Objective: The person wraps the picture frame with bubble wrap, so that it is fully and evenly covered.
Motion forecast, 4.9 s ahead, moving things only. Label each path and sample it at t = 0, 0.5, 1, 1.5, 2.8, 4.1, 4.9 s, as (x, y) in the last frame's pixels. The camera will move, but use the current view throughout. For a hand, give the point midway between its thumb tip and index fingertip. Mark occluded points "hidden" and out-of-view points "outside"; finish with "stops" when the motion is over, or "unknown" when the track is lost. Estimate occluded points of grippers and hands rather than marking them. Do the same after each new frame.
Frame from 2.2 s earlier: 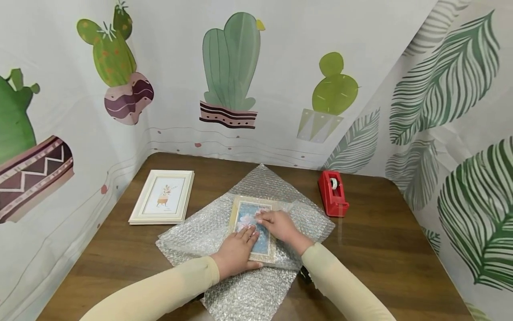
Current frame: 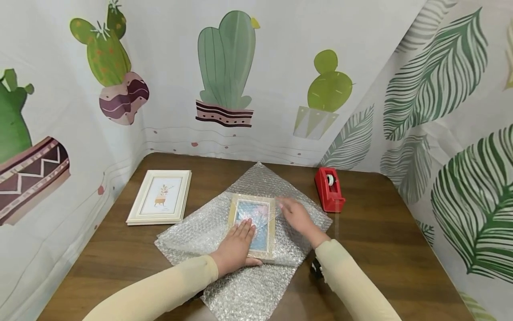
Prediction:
left hand: (257, 246) (258, 246) (258, 246) (259, 245) (260, 246) (260, 245) (246, 235)
right hand: (278, 202) (296, 207) (302, 210) (310, 205) (274, 203) (248, 209) (247, 208)

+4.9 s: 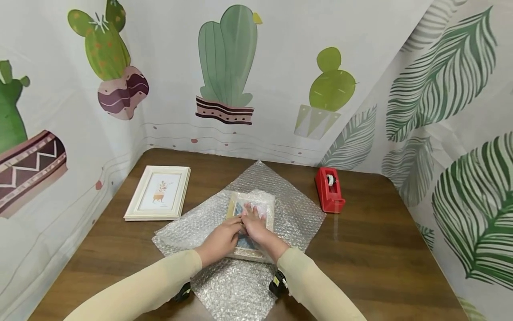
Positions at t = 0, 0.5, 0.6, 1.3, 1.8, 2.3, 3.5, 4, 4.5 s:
left hand: (243, 235) (236, 247) (237, 247) (235, 240) (237, 239) (220, 249) unknown
right hand: (245, 207) (244, 209) (245, 211) (243, 217) (242, 219) unknown

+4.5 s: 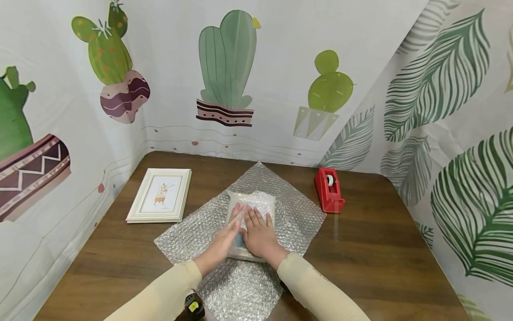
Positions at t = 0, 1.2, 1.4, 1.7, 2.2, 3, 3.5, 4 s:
left hand: (243, 214) (255, 219) (253, 217) (259, 221) (265, 228) (267, 242) (247, 236) (244, 242)

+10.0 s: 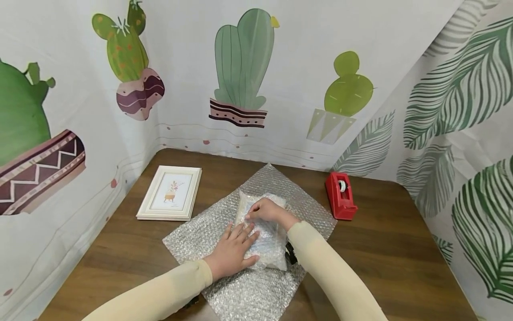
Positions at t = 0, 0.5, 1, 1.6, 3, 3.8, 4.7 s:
right hand: (247, 220) (249, 222) (255, 221) (265, 223) (276, 224) stops

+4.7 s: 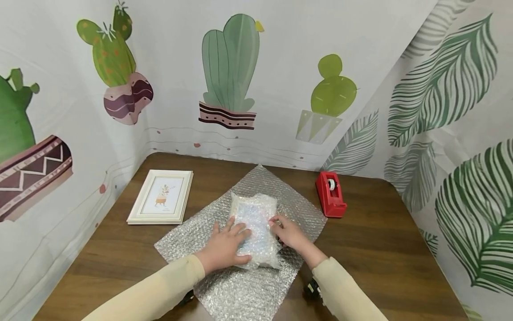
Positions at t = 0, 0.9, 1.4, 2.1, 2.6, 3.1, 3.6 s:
wooden picture frame with blue floral print: (252, 230) (252, 230) (252, 230) (252, 229) (252, 229) (255, 223) (280, 216)
clear bubble wrap sheet: (252, 230) (252, 230) (252, 230) (252, 229) (252, 229) (255, 223) (280, 216)
left hand: (252, 245) (231, 234) (231, 235) (232, 234) (230, 233) (234, 227) (258, 221)
right hand: (270, 225) (274, 234) (274, 235) (275, 233) (273, 233) (278, 226) (304, 219)

